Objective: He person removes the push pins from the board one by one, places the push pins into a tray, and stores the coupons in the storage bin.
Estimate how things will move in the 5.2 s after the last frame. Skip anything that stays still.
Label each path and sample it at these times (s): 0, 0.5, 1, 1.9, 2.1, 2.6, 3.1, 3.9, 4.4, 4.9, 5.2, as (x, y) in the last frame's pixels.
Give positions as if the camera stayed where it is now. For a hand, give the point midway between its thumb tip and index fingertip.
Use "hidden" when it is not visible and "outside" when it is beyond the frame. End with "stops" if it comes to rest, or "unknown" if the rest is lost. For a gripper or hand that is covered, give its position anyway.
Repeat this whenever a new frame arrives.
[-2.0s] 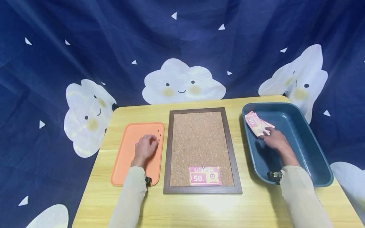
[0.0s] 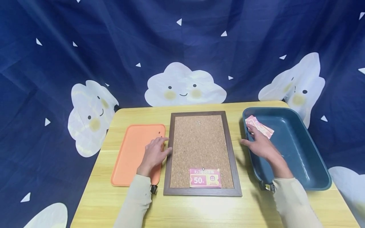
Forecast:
left hand: (169, 144) (174, 149) (177, 152) (189, 161) (191, 164) (195, 167) (199, 169) (202, 170) stops
right hand: (243, 131) (237, 138) (234, 140) (223, 154) (221, 158) (217, 164) (214, 169) (215, 173) (214, 173) (216, 177) (216, 177)

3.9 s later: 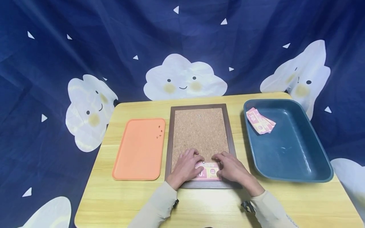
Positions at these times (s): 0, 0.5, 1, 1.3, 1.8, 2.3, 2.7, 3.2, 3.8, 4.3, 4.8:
pink and yellow coupon: (206, 172) (206, 172) (206, 172) (206, 172) (206, 172) (206, 172) (206, 171) (206, 170) (212, 163) (223, 153) (228, 147)
small push pin: (204, 162) (204, 162) (203, 162) (203, 161) (204, 161) (203, 161) (203, 161) (201, 162) (195, 159) (188, 153) (175, 146)
left hand: (203, 164) (202, 162) (203, 163) (203, 163) (203, 163) (203, 162) (202, 164) (200, 165) (193, 162) (187, 154) (174, 147)
right hand: (215, 167) (214, 167) (216, 171) (216, 171) (216, 170) (216, 170) (216, 170) (215, 167) (220, 159) (230, 150) (237, 144)

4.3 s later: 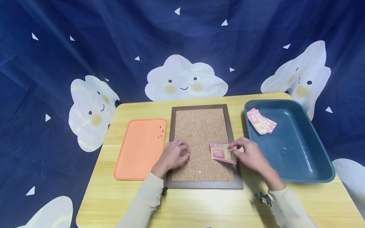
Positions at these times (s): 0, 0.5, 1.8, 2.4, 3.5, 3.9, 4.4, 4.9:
pink and yellow coupon: (224, 153) (229, 147) (252, 125) (258, 122) (262, 120) (264, 119) (262, 121) (260, 120)
small push pin: (189, 153) (176, 146) (155, 142) (155, 143) (155, 142) (155, 141) stops
left hand: (188, 154) (175, 147) (154, 144) (153, 145) (153, 143) stops
right hand: (231, 149) (238, 144) (264, 128) (271, 126) (275, 124) (275, 121) (271, 121) (270, 122)

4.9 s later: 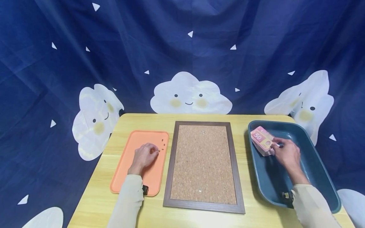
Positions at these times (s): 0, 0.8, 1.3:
right hand: (274, 142) (273, 150) (271, 153)

